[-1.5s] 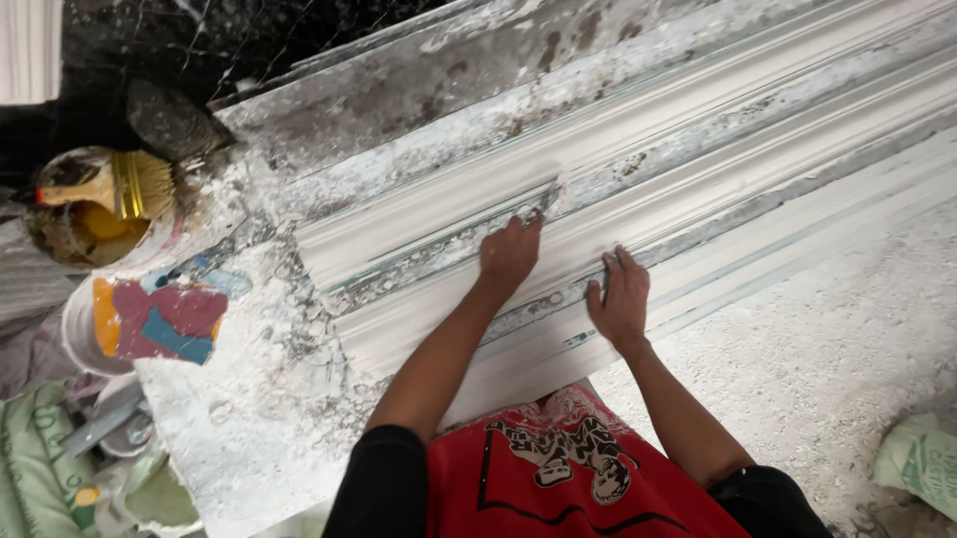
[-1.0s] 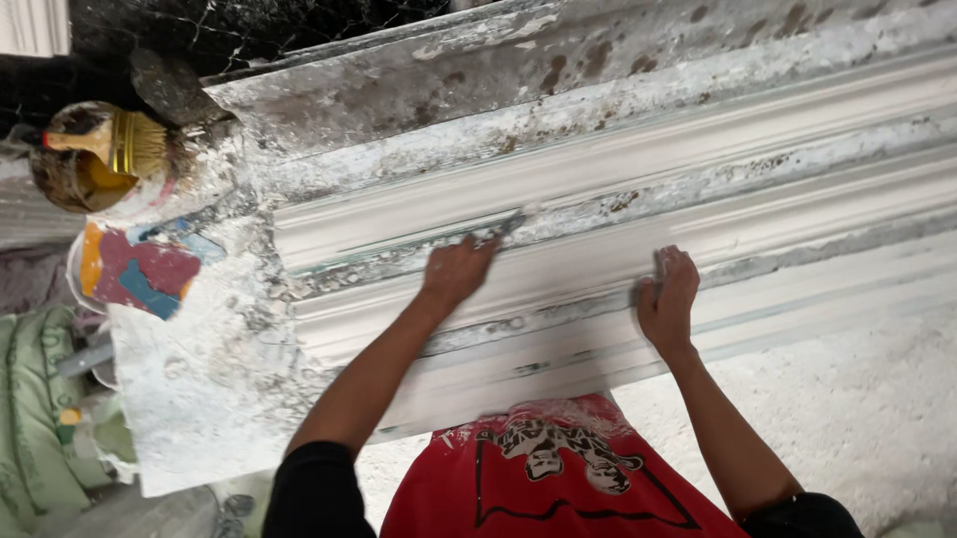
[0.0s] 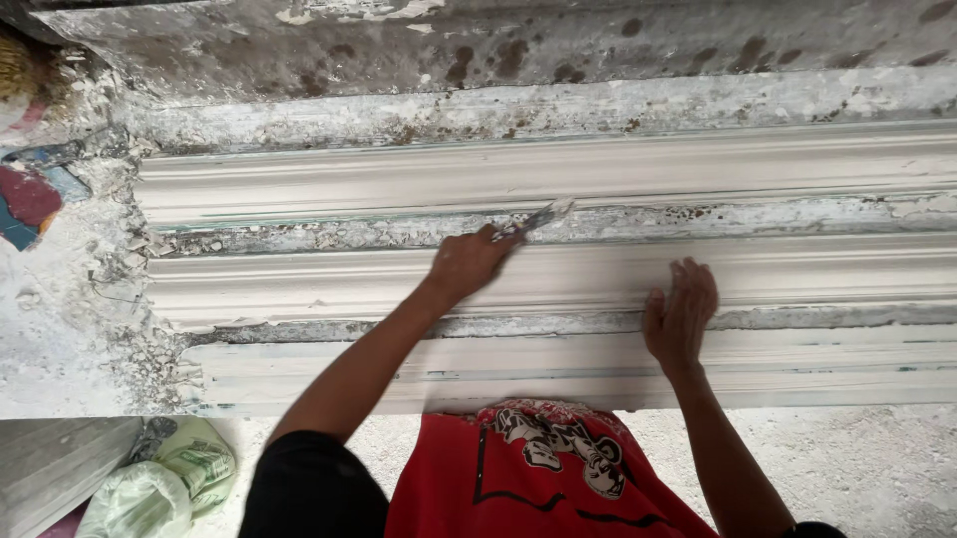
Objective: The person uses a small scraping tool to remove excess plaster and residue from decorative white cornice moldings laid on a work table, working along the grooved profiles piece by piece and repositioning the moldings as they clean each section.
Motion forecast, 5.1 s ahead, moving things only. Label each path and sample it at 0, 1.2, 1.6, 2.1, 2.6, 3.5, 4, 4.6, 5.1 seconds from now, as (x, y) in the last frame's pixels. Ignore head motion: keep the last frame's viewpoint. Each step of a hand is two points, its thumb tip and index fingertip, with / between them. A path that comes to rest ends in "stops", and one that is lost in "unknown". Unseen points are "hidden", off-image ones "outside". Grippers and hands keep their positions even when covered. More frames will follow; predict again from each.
small metal scraper with purple handle: (522, 226) (586, 225) (548, 225) (630, 213) (586, 218) (670, 219) (635, 216) (740, 209) (739, 211)
left hand: (506, 254)/(522, 236) (571, 251)/(582, 237) (536, 253)/(548, 229) (612, 236)/(625, 216) (572, 245)/(585, 224) (647, 242)/(665, 227) (616, 249)/(625, 224) (717, 239)/(735, 217) (720, 241)/(729, 224)
right hand: (661, 290)/(675, 263) (676, 282)/(696, 261) (669, 280)/(690, 260) (672, 276)/(691, 254) (657, 274)/(678, 254) (874, 220)/(896, 196) (876, 221)/(894, 196) (845, 217)/(864, 195) outside

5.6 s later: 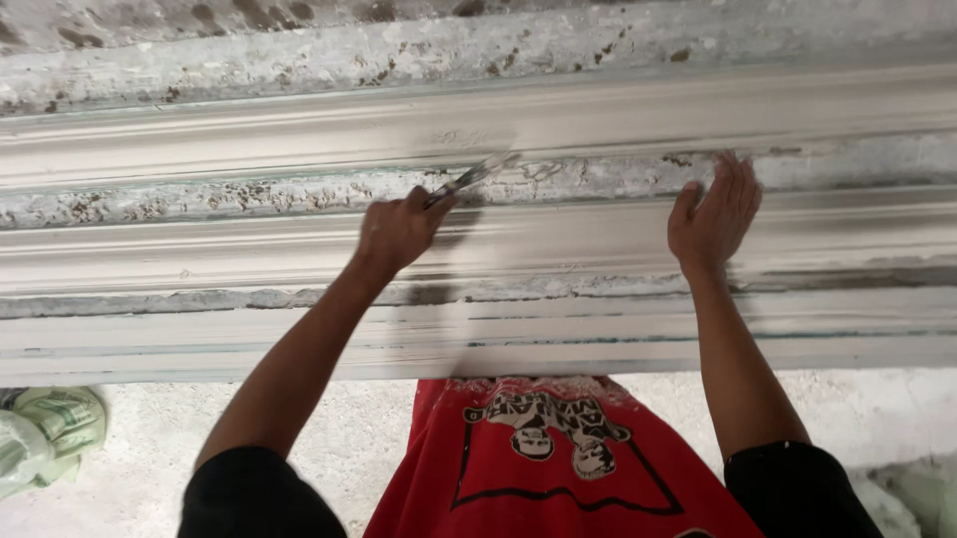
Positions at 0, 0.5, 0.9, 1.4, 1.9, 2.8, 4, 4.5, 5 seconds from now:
small metal scraper with purple handle: (459, 184) (540, 186) (604, 170) (496, 171) (571, 172) (664, 171) (777, 166) (754, 164) (778, 165)
left hand: (440, 209)/(458, 189) (518, 211)/(544, 188) (579, 198)/(597, 179) (491, 194)/(506, 177) (560, 197)/(577, 179) (639, 191)/(656, 178) (745, 191)/(767, 166) (732, 193)/(754, 168) (749, 192)/(775, 166)
right hand: (693, 185)/(714, 158) (698, 192)/(719, 163) (670, 185)/(699, 156) (851, 163)/(885, 131) (843, 162)/(876, 133) (829, 170)/(864, 137) (918, 165)/(953, 137) (911, 165)/(949, 137) (919, 171)/outside

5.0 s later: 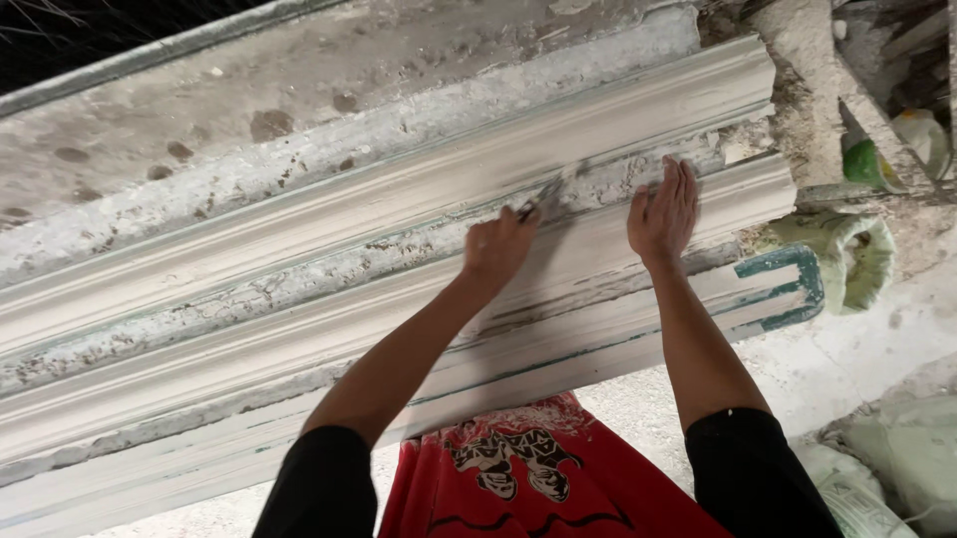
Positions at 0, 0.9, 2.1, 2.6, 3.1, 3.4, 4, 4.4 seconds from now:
small metal scraper with purple handle: (537, 203) (596, 169) (683, 157) (707, 134) (646, 37) (622, 52) (657, 42) (595, 59)
left hand: (522, 231)/(536, 204) (587, 193)/(596, 175) (659, 189)/(666, 164) (686, 167)/(716, 124) (615, 75)/(634, 56) (587, 82)/(612, 59) (662, 37)/(659, 49) (588, 54)/(590, 73)
right hand: (643, 182)/(669, 151) (744, 128)/(766, 108) (734, 143)/(751, 127) (743, 150)/(757, 127) (740, 149)/(755, 130) (737, 152)/(749, 136) (737, 155)/(748, 135) (742, 155)/(755, 131)

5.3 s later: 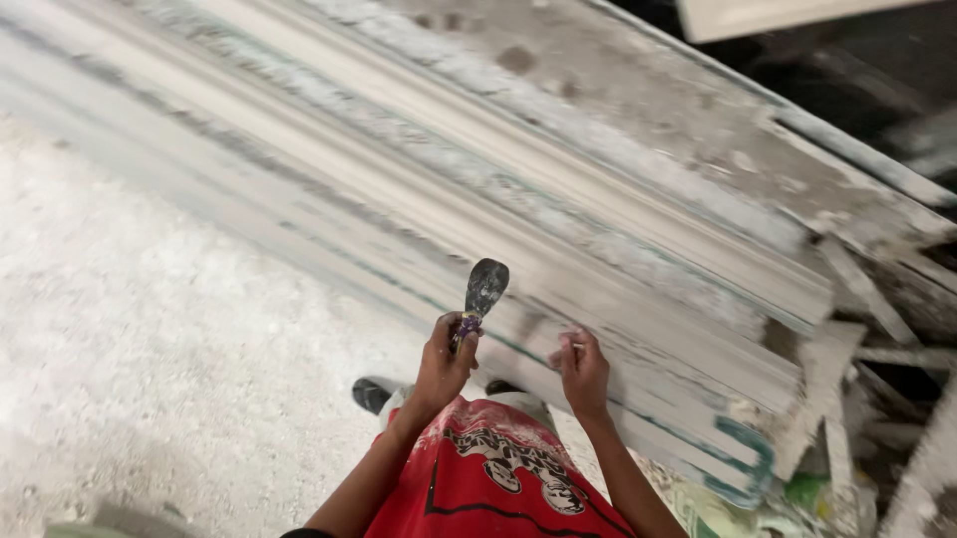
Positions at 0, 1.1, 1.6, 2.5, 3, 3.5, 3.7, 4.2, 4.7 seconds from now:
small metal scraper with purple handle: (478, 300) (145, 266) (90, 212) outside outside outside outside outside outside
left hand: (472, 336)/(466, 318) (155, 287)/(151, 282) (91, 225)/(106, 228) outside/(10, 82) outside outside outside outside outside
right hand: (567, 342)/(571, 330) (223, 237)/(230, 242) (130, 190)/(133, 188) outside outside/(2, 17) outside outside outside outside

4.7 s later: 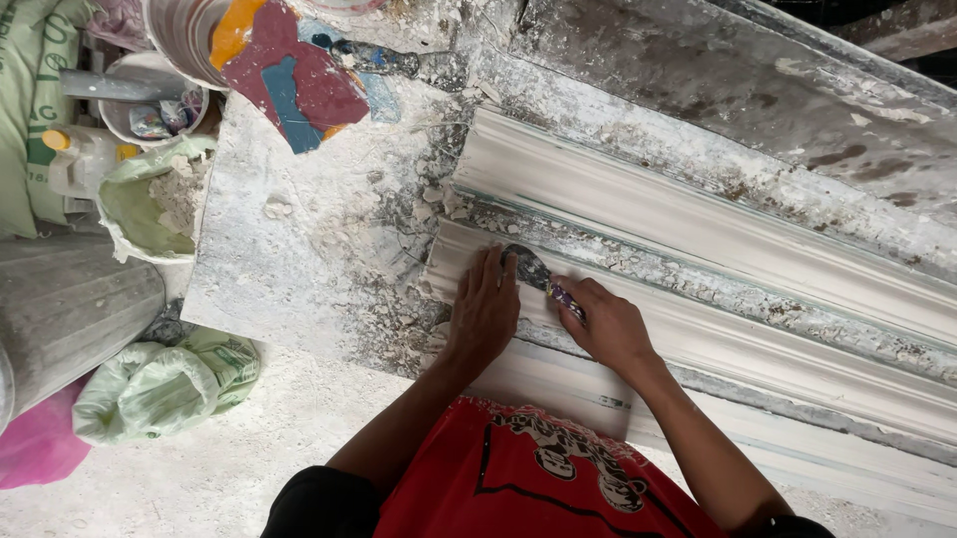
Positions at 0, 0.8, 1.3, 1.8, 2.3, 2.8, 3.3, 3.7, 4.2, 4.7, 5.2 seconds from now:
small metal scraper with purple handle: (544, 279) (580, 184) (543, 166) (535, 158) (523, 149) (517, 137) (309, 170) (270, 176) (493, 136) (462, 127) (478, 134)
left hand: (512, 290)/(507, 256) (545, 191)/(545, 162) (500, 181)/(505, 154) (493, 174)/(498, 148) (480, 169)/(481, 139) (475, 153)/(456, 123) (326, 183)/(297, 165) (294, 184)/(279, 172) (491, 156)/(488, 134) (444, 133)/(469, 127) (443, 121)/(475, 135)
right hand: (560, 308)/(556, 277) (593, 206)/(590, 179) (556, 183)/(551, 161) (550, 176)/(542, 154) (533, 166)/(528, 144) (533, 177)/(546, 141) (510, 262)/(505, 223) (563, 256)/(563, 232) (686, 273)/(722, 254) (677, 290)/(706, 273) (670, 289)/(701, 275)

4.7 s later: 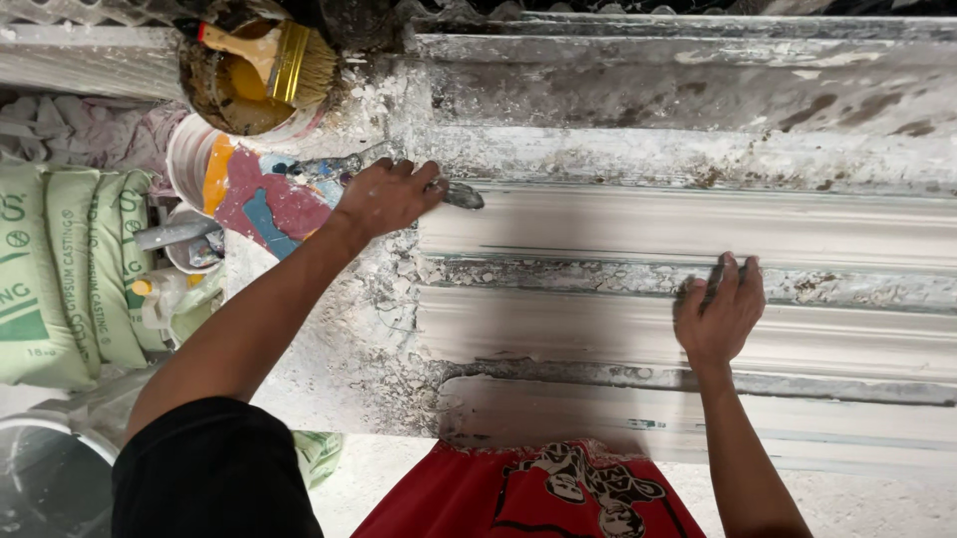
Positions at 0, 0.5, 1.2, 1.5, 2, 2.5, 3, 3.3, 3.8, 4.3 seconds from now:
small metal scraper with purple handle: (435, 188) (452, 190) (535, 185) (503, 184) (532, 182) (549, 175) (555, 164) (637, 170) (678, 170) (726, 174)
left hand: (420, 199)/(442, 186) (416, 189)/(450, 191) (529, 191)/(545, 188) (480, 186)/(513, 186) (529, 188)/(546, 185) (552, 181)/(564, 178) (562, 184)/(574, 171) (650, 194)/(652, 172) (690, 187)/(700, 172) (744, 187)/(735, 176)
right hand: (701, 281)/(728, 256) (693, 282)/(724, 258) (686, 279)/(719, 254) (678, 280)/(713, 255) (672, 279)/(707, 252) (662, 275)/(699, 247) (656, 284)/(689, 249) (837, 277)/(875, 246) (861, 279)/(891, 252) (859, 283)/(890, 255)

